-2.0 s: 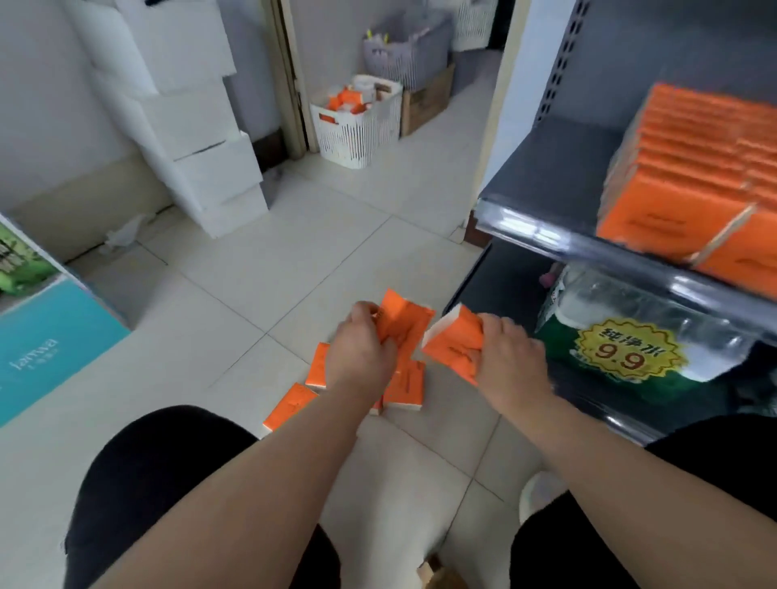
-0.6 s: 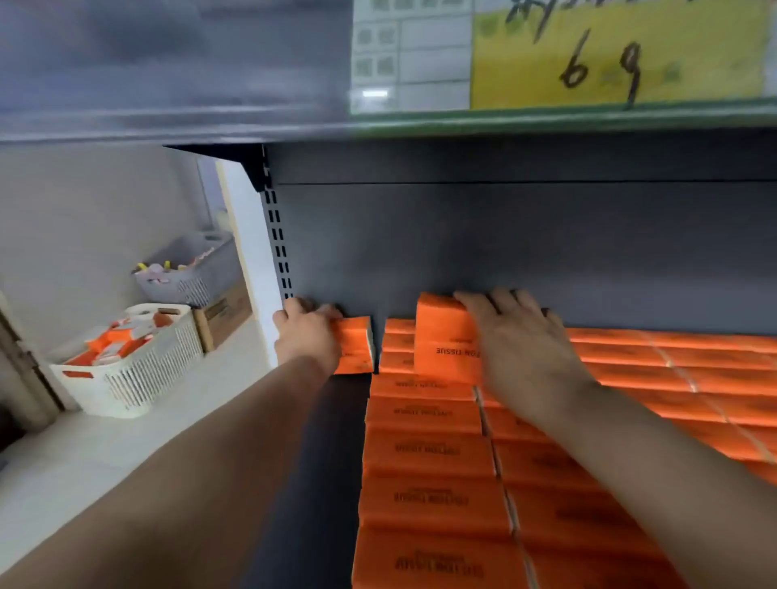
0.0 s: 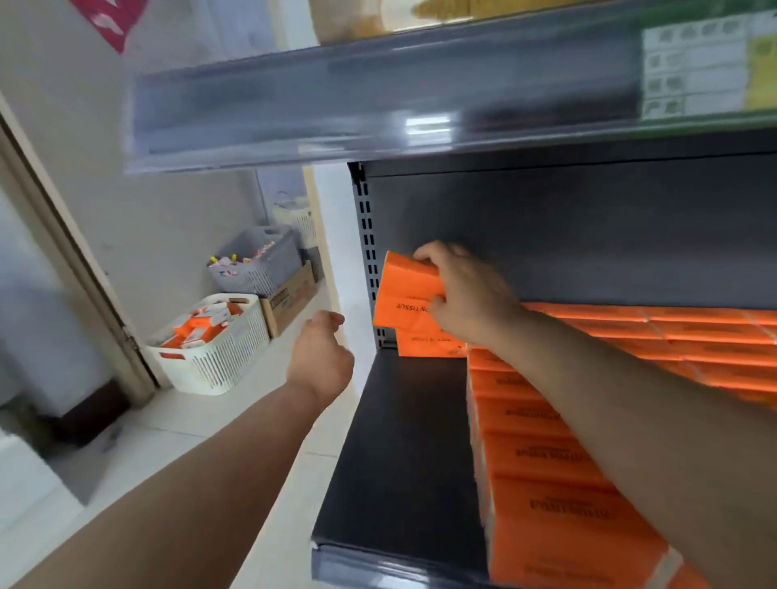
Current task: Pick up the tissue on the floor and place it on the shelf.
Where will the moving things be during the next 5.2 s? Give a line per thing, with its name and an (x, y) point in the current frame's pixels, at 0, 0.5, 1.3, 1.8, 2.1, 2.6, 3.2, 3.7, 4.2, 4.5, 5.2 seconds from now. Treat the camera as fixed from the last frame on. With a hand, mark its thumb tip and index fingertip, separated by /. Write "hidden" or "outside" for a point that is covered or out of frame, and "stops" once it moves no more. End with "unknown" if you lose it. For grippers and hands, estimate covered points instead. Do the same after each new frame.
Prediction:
orange tissue pack: (412, 295) (416, 341) (424, 326) stops
orange tissue pack: outside outside outside outside outside outside outside outside outside outside (255, 579)
left hand: (334, 351)/(337, 316) (340, 375)/(341, 343) (151, 586)/(170, 525) outside outside outside outside outside outside outside outside
right hand: (435, 295)/(415, 251) (435, 319)/(419, 303) (190, 541)/(173, 479) outside outside outside outside outside outside outside outside/(263, 522)

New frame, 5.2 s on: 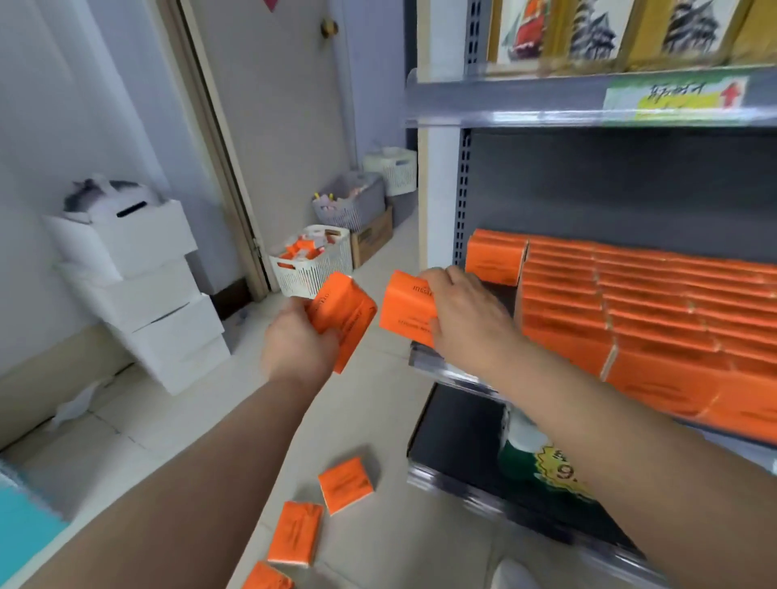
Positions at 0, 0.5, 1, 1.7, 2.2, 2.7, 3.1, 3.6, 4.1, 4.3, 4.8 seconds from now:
orange tissue pack: (412, 308) (470, 267) (485, 267) (494, 253) stops
orange tissue pack: (342, 316) (400, 289) (423, 286) (473, 290) (488, 282) (486, 270) stops
orange tissue pack: (346, 485) (346, 485) (346, 485) (346, 485) (346, 485) (346, 485) (346, 485) (347, 484) (367, 523) (363, 535) (365, 531)
orange tissue pack: (295, 533) (295, 533) (295, 533) (295, 533) (295, 533) (295, 533) (295, 533) (306, 507) (304, 516) stops
left hand: (332, 325)/(313, 304) (388, 290)/(380, 271) (414, 283)/(407, 264) (454, 281)/(466, 261) (473, 268)/(472, 240) (356, 324)/(354, 294) (269, 477)/(263, 452) (297, 508)/(298, 498) (289, 515)/(288, 505) (290, 516)/(290, 506) (297, 532)/(282, 517)
right hand: (435, 320)/(423, 279) (487, 263)/(474, 239) (505, 253)/(495, 235) (544, 295)/(559, 283) (541, 294)/(558, 283) (408, 322)/(416, 304) (352, 447)/(345, 436) (357, 501)/(349, 489) (370, 541)/(361, 531) (360, 513)/(351, 492) (372, 540)/(366, 506)

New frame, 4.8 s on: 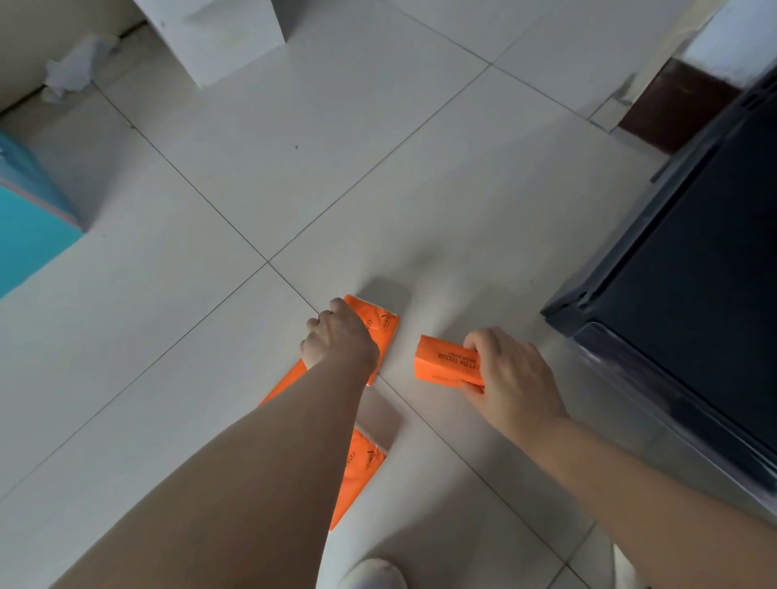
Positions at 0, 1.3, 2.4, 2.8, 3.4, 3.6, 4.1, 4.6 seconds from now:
orange tissue pack: (450, 363) (489, 379) hidden hidden hidden outside hidden hidden
orange tissue pack: (370, 332) (420, 301) hidden hidden hidden hidden hidden hidden
left hand: (359, 345)/(340, 318) (399, 304)/(387, 263) unknown
right hand: (469, 396)/(473, 353) (535, 414)/(527, 356) unknown

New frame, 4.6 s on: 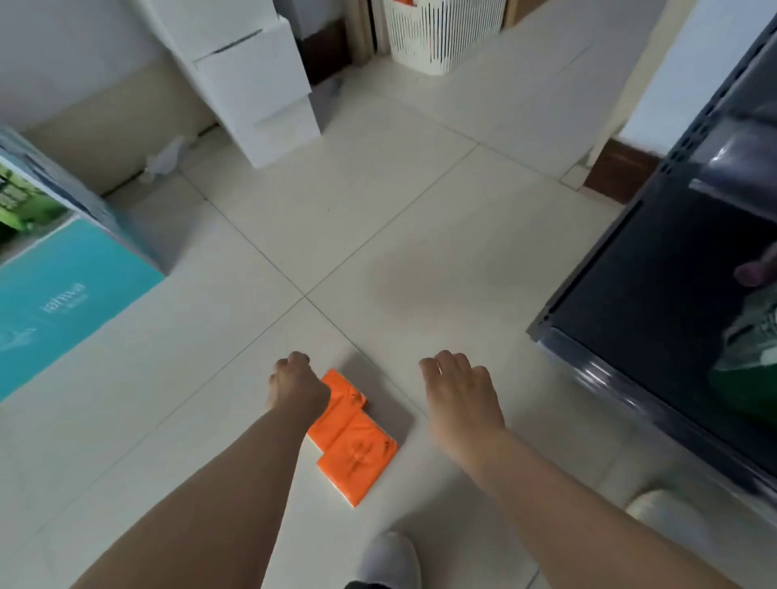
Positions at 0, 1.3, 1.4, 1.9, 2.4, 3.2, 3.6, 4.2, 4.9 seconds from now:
orange tissue pack: (335, 406) (341, 399) (340, 399) (369, 402) (403, 356) hidden outside outside outside
orange tissue pack: (357, 457) (404, 427) (403, 425) (406, 422) (492, 439) hidden hidden hidden hidden
left hand: (306, 389)/(303, 359) (328, 406)/(321, 383) (330, 411)/(316, 391) (364, 417)/(349, 385) (390, 356)/(387, 323) outside outside outside outside
right hand: (454, 434)/(436, 397) (426, 459)/(428, 409) (428, 450)/(426, 417) (440, 453)/(430, 423) (512, 434)/(506, 392) unknown

